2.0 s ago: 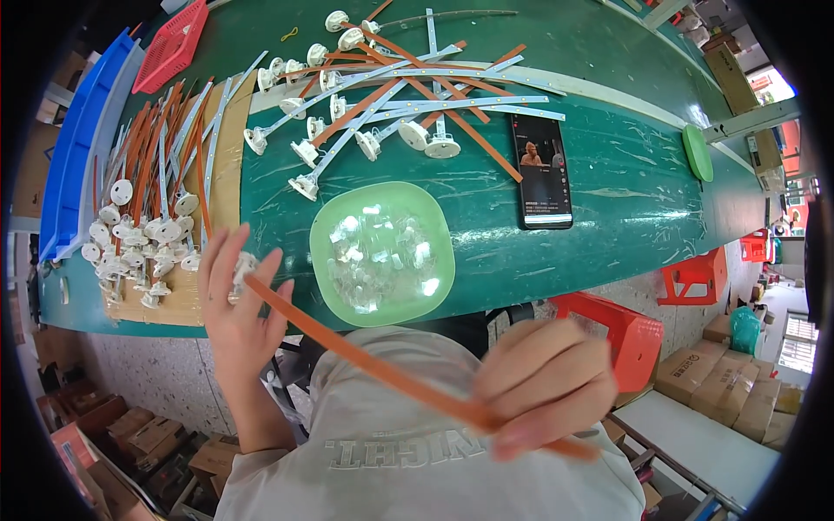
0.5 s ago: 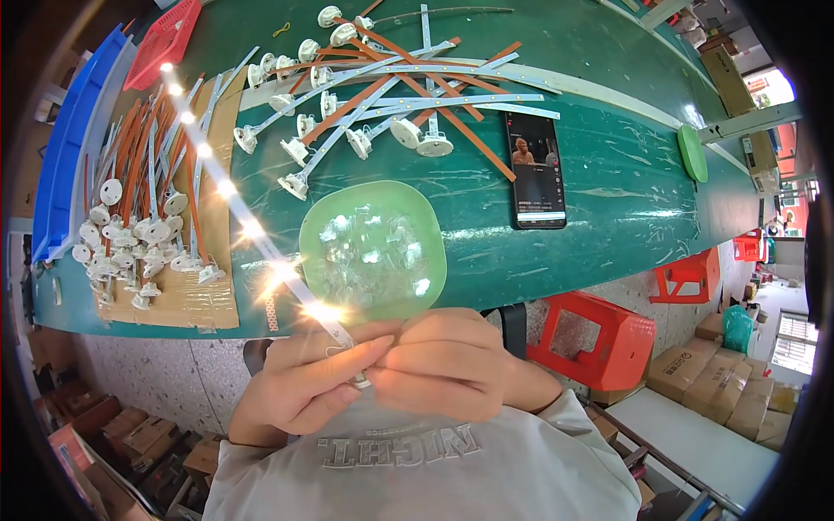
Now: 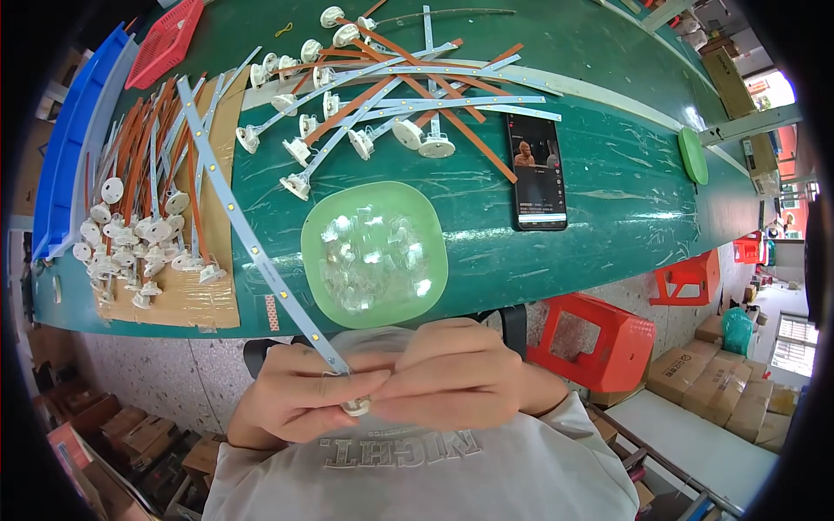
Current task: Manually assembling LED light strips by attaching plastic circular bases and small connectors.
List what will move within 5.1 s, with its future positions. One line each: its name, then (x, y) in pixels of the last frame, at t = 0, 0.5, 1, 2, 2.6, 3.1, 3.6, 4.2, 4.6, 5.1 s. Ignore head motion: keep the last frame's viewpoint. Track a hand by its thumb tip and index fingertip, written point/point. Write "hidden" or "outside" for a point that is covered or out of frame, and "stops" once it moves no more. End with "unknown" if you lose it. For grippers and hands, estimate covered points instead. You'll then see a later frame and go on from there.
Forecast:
LED strip with round white base: (254, 247) (205, 326) (206, 347) (197, 333) (182, 333) (186, 355) (232, 340) (246, 329) stops
small clear plastic connector: hidden hidden (351, 281) (368, 299) (369, 317) (374, 322) (385, 322) (378, 331) (381, 330) (374, 340)
left hand: (363, 416)/(384, 367) (338, 342)/(332, 309) (336, 328)/(339, 302) (382, 314)/(380, 295) (362, 319)/(367, 309) (366, 324)/(371, 313) (355, 331)/(347, 251) (360, 347)/(355, 295) (370, 347)/(363, 304) (380, 359)/(367, 329)
right hand: (400, 401)/(389, 398) (392, 298)/(374, 260) (385, 297)/(381, 286) (383, 307)/(381, 293) (387, 328)/(380, 309) (390, 324)/(389, 315) (403, 318)/(406, 312) (392, 324)/(392, 316) (399, 322)/(393, 310) (389, 336)/(390, 328)

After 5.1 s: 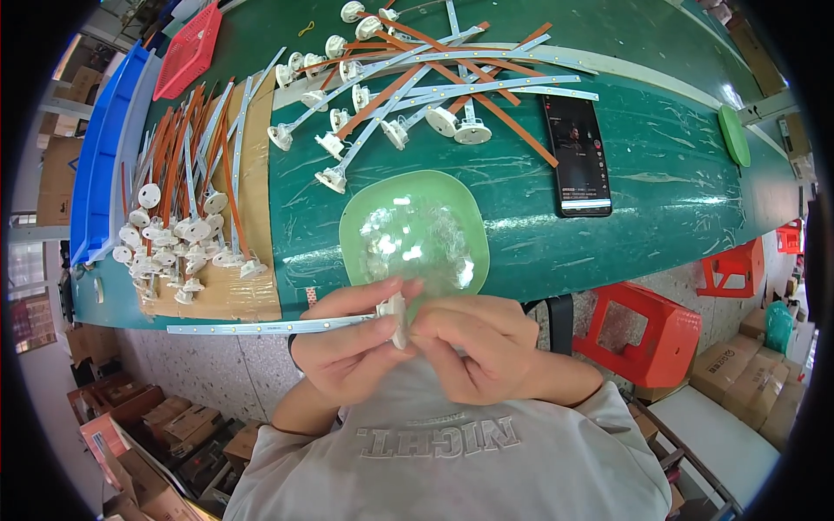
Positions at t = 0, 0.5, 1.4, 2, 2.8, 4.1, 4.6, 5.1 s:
LED strip with round white base: (281, 327) (262, 328) (174, 227) (214, 211) (221, 178) (204, 174) (225, 153) (204, 174)
left hand: (416, 352)/(399, 322) (403, 382)/(387, 348) (298, 307)/(296, 268) (238, 259)/(205, 219) (214, 235)/(189, 196) (282, 250)/(274, 226) (282, 225)/(266, 211) (273, 271)/(259, 265)
right hand: (424, 329)/(423, 321) (406, 352)/(404, 345) (425, 336)/(432, 334) (476, 265)/(486, 262) (532, 240)/(541, 238) stops

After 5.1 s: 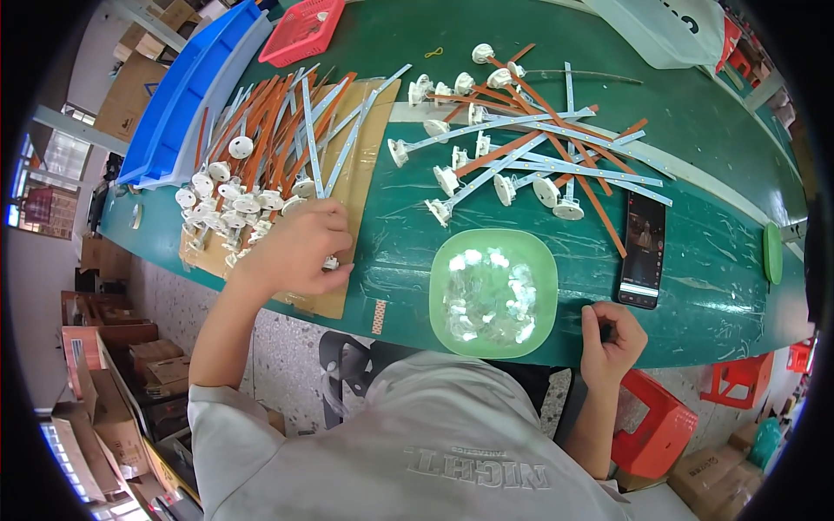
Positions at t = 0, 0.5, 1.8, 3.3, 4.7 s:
LED strip with round white base: (495, 124) (495, 124) (502, 120) (421, 174) (407, 216)
left hand: (349, 269)/(337, 259) (375, 258)/(366, 244) (479, 147)/(452, 132) (436, 299)/(436, 304) (450, 400)/(477, 340)
right hand: (592, 311)/(596, 313) (591, 309)/(596, 313) (583, 310)/(590, 314) (478, 364)/(480, 365) (480, 377)/(475, 370)

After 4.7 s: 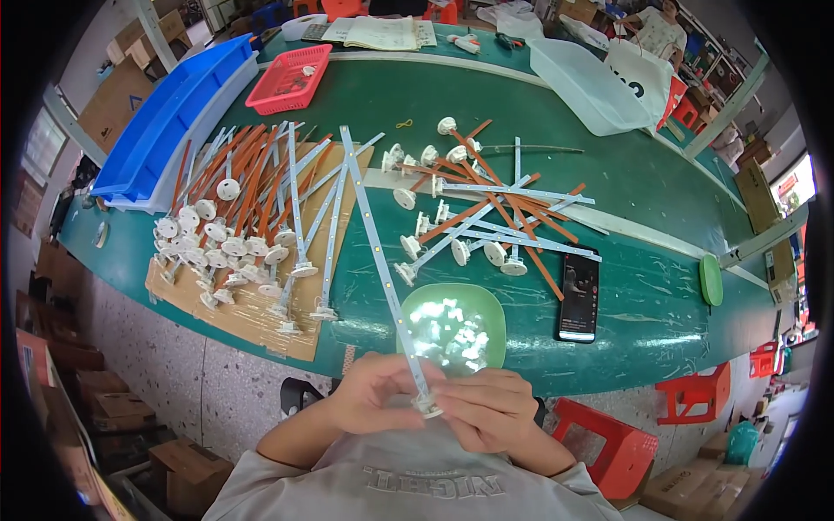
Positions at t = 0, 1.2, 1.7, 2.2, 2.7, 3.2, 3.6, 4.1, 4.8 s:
LED strip with round white base: (383, 271) (341, 279) (329, 288) (321, 313) (305, 317) (306, 335) (329, 384) (331, 387) (240, 337)
small clear plastic connector: hidden hidden (445, 366) (465, 374) (448, 367) (455, 371) (445, 394) (439, 401) hidden
left hand: (422, 427)/(441, 375) (432, 416)/(438, 381) (435, 417)/(439, 376) (444, 434)/(463, 382) (440, 423)/(453, 370) (440, 428)/(452, 375) (434, 432)/(419, 364) (435, 441)/(426, 383) (324, 352)/(302, 306)
right hand: (447, 405)/(444, 396) (463, 358)/(461, 346) (455, 364)/(457, 361) (474, 370)/(480, 365) (455, 372)/(461, 361) (465, 373)/(465, 365) (458, 391)/(462, 389) (455, 406)/(451, 402) (475, 384)/(482, 374)

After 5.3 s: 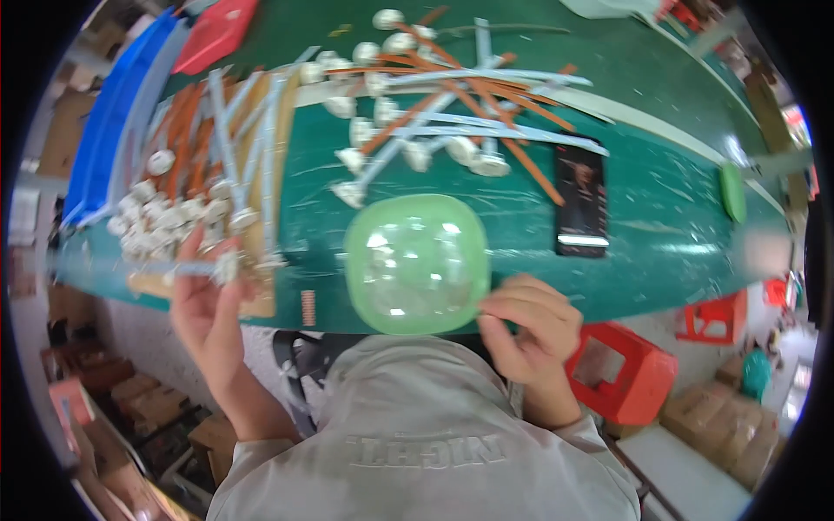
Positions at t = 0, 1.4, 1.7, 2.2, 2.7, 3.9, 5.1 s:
LED strip with round white base: (141, 267) (250, 145) stops
LED strip with round white base: (482, 74) (482, 74) (482, 74) (491, 71) outside (315, 178) (269, 112)
left hand: (241, 284)/(208, 233) (285, 193)/(261, 183) (347, 121)/(340, 115) (416, 88)/(415, 88) (381, 73)/(382, 75) (371, 296)/(396, 290) (396, 178)/(414, 160)
right hand: (490, 314)/(494, 303) (521, 280)/(523, 280) (515, 275)/(519, 277) (513, 266)/(516, 267) (510, 275)/(514, 273) (392, 346)/(375, 340) (443, 293)/(416, 268)

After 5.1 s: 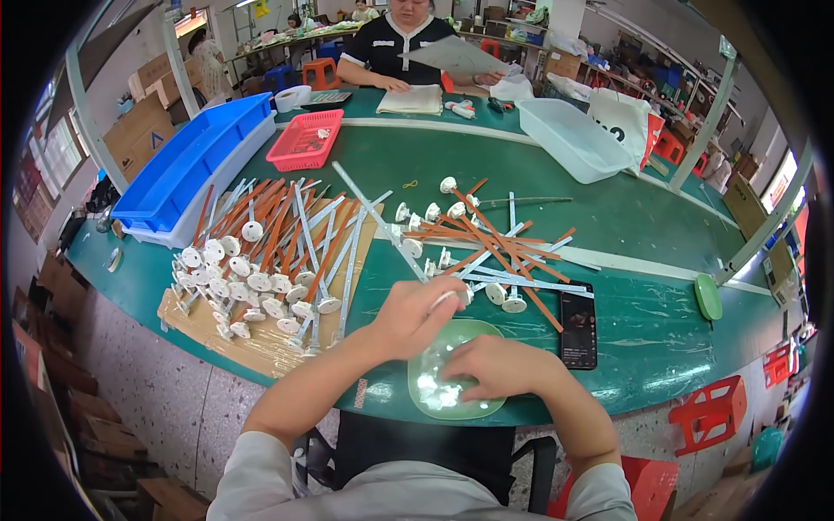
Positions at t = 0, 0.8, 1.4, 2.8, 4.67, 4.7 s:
LED strip with round white base: (388, 232) (369, 236) (363, 228) (367, 236) (377, 287) (377, 287)
small clear plastic connector: hidden (456, 358) (463, 342) (458, 311) (464, 319) (464, 318)
left hand: (456, 299)/(467, 289) (450, 321)/(455, 305) (464, 344)/(461, 309) (447, 311)/(448, 301) (455, 330)/(460, 287) (456, 330)/(461, 287)
right hand: (468, 396)/(448, 375) (469, 362)/(466, 353) (469, 343)/(469, 332) (469, 316)/(469, 304) (475, 322)/(476, 320) (476, 322)/(476, 320)

